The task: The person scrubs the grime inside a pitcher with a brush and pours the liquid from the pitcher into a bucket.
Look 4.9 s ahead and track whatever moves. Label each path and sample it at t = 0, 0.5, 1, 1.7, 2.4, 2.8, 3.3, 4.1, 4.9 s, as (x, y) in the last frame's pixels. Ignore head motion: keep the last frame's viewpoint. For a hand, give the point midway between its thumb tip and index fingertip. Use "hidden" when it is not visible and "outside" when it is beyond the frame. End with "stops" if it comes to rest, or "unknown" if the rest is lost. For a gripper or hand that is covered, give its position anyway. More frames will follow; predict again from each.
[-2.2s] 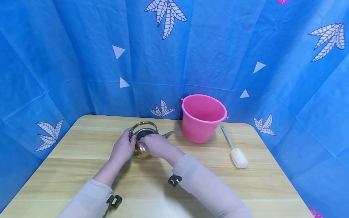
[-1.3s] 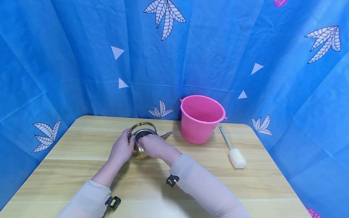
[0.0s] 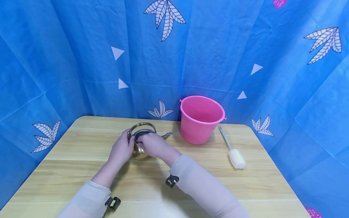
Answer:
metal tea strainer basket: (143, 136) (143, 136) (143, 136) (144, 135) (145, 133) (145, 133) (146, 134) (148, 136) (153, 137)
right hand: (135, 146) (135, 146) (136, 144) (137, 142) (137, 138) (138, 138) (138, 140) (142, 145) (150, 148)

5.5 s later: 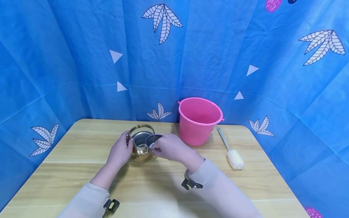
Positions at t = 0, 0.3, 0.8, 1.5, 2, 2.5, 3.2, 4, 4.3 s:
metal tea strainer basket: (154, 142) (156, 143) (158, 147) (160, 152) (162, 157) (163, 160) (165, 166) (166, 170) (167, 171)
right hand: (153, 153) (155, 154) (158, 158) (162, 161) (164, 167) (165, 171) (167, 175) (169, 179) (170, 181)

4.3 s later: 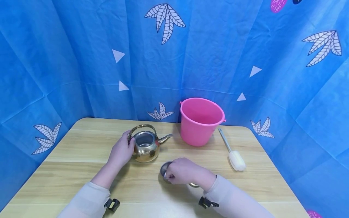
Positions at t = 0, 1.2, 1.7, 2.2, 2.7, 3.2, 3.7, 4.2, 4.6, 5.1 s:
right hand: (171, 180) (174, 184) (175, 185) (176, 182) (173, 180) (174, 176) (177, 171) (186, 165) (193, 161) (202, 155)

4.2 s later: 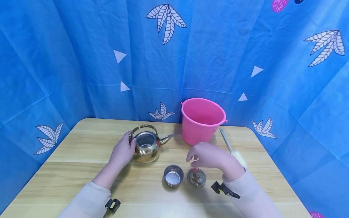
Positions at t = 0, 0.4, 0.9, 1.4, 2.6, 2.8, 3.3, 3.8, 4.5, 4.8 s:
right hand: (187, 165) (195, 162) (203, 155) (209, 149) (220, 134) (220, 132) (221, 130) (223, 130) (222, 133) (222, 135)

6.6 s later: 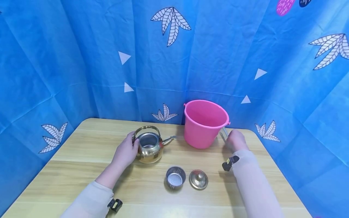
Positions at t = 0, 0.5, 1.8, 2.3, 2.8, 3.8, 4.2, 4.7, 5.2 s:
white sponge brush with pale green handle: (232, 147) hidden (241, 134) (240, 128) (238, 124) (223, 118) (216, 117) (206, 117) (192, 118)

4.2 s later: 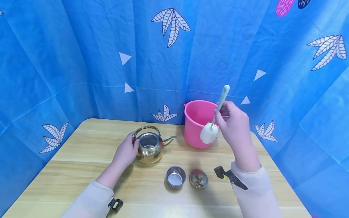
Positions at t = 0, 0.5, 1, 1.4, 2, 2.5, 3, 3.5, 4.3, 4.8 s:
white sponge brush with pale green handle: (215, 117) (205, 117) (192, 118) (183, 120) (170, 121) (165, 123) (161, 126) (158, 129) (155, 132) (153, 132)
right hand: (215, 109) (205, 109) (191, 110) (182, 111) (170, 114) (165, 116) (159, 120) (156, 122) (152, 127) (151, 129)

